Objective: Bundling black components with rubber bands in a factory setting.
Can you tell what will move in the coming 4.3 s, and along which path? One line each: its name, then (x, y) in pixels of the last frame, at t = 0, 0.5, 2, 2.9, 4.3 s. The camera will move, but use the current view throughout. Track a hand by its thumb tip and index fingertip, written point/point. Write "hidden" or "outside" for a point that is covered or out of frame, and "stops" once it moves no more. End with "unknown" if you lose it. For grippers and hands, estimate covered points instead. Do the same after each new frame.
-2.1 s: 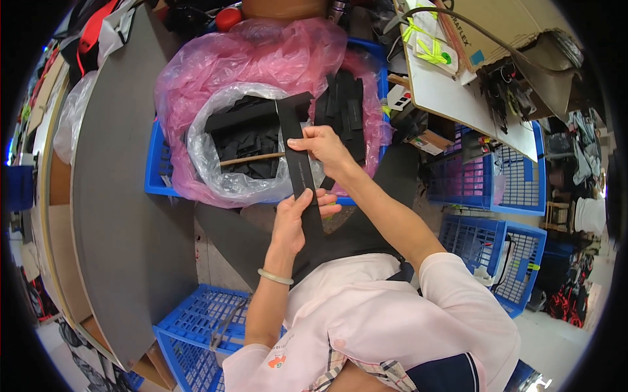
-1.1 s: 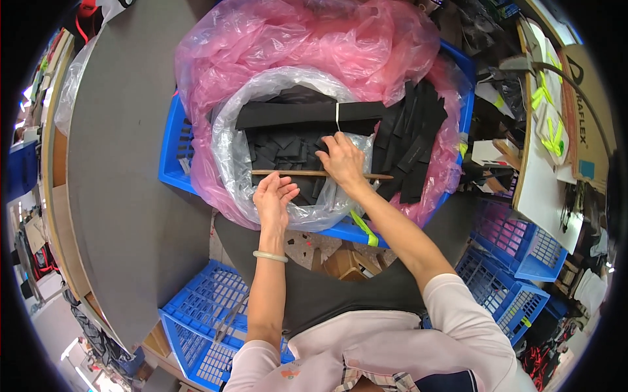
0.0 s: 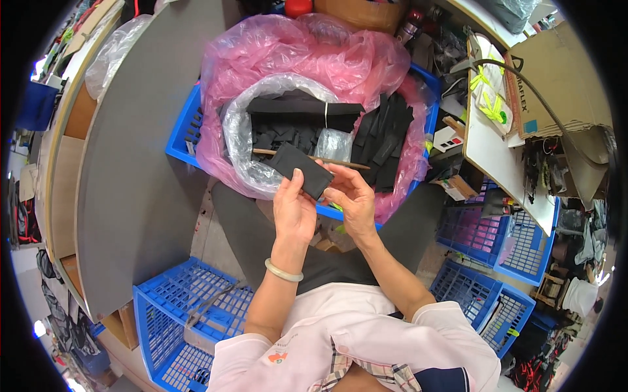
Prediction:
short black fabric sleeve: (301, 171) (323, 170) (328, 177) (348, 171) (341, 174)
left hand: (297, 170)/(304, 161) (307, 185)/(304, 178) (321, 183)/(320, 184) (331, 169)/(338, 164) (333, 166)/(327, 188)
right hand: (327, 192)/(331, 169) (347, 188)/(346, 178) (330, 182)/(331, 182) (351, 184)/(368, 165) (351, 188)/(359, 174)

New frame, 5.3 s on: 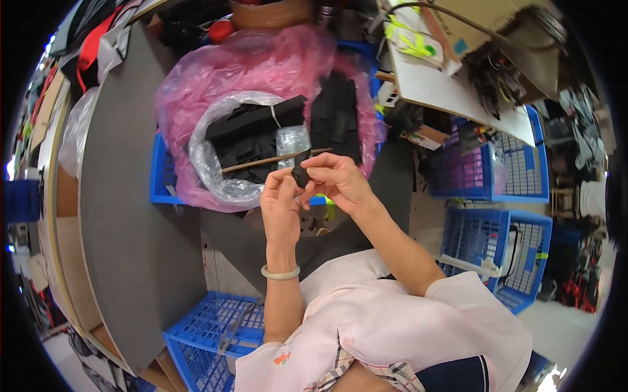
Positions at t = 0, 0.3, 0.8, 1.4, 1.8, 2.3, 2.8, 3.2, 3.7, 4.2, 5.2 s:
short black fabric sleeve: (301, 171) (297, 162) (289, 171) (288, 171) (291, 176) (286, 177) (265, 192) (268, 201) (266, 199) (260, 196) (256, 194)
left hand: (288, 178)/(294, 175) (287, 180)/(287, 175) (282, 180)/(286, 169) (278, 185)/(279, 172) (282, 191)/(282, 176) (260, 177)/(272, 163) (265, 175)/(271, 170) (258, 181)/(264, 198) (253, 178)/(261, 192) (249, 178)/(267, 183) (227, 176)/(245, 192)
right hand: (312, 173)/(305, 167) (301, 173)/(299, 167) (293, 173)/(295, 167) (303, 166)/(305, 155) (304, 167)/(307, 163) (291, 190)/(290, 201) (276, 202)/(280, 208) (269, 207)/(275, 224) (281, 194)/(282, 210) (266, 200)/(268, 203) (266, 198)/(269, 197)

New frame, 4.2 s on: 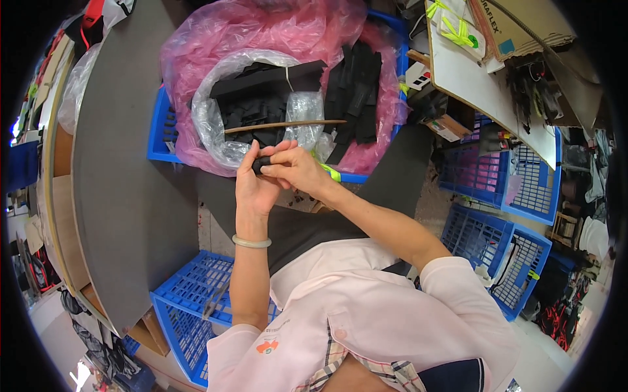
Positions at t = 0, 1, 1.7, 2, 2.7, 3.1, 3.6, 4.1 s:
short black fabric sleeve: (262, 165) (258, 162) (257, 162) (263, 167) (257, 156) (232, 150) (211, 146) (183, 139)
wooden stick: (285, 123) (285, 123) (285, 123) (285, 123) (285, 123) (284, 125) (271, 159) (247, 169)
left hand: (253, 144)/(272, 152) (229, 139)/(247, 158) (244, 132)/(252, 152) (247, 138)/(257, 158) (250, 135)/(253, 150) (216, 138)/(229, 144) (196, 137)/(214, 142) (180, 129)/(196, 140)
right hand: (268, 170)/(269, 173) (268, 168)/(272, 167) (278, 187)/(264, 172) (296, 195)/(279, 178) (270, 172)/(260, 160) (319, 140)/(323, 136) (330, 172)/(320, 160) (300, 194)/(290, 191)

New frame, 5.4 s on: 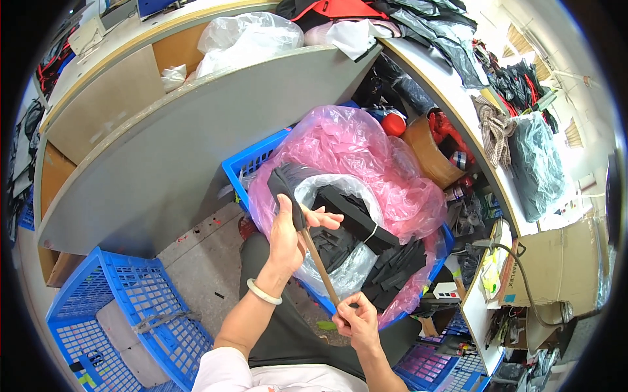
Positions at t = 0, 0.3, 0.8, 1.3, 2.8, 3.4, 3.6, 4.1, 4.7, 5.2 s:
short black fabric sleeve: (285, 196) (279, 207) (313, 229) (283, 217) (344, 261) (365, 269) (357, 272) (359, 264) (362, 249) (329, 276)
wooden stick: (311, 250) (312, 261) (315, 243) (325, 243) (334, 235) stops
long flat black strip: hidden hidden hidden hidden hidden hidden hidden (377, 199) (379, 274) (373, 299)
left hand: (284, 198)/(316, 227) (301, 210)/(311, 234) (334, 236)/(343, 251) (297, 216)/(308, 223) (347, 272)/(349, 272) (354, 268)/(356, 265) (349, 272)/(353, 267) (334, 235)/(333, 231) (370, 259)/(374, 258) (344, 277)/(350, 277)
right hand: (340, 302)/(342, 303) (348, 303)/(353, 305) (342, 290)/(346, 292) (354, 275)/(358, 277) (393, 240)/(395, 241) (380, 229)/(387, 226) (342, 207)/(348, 196) (382, 195)/(387, 192) (385, 270)/(386, 270) (369, 304)/(374, 300)

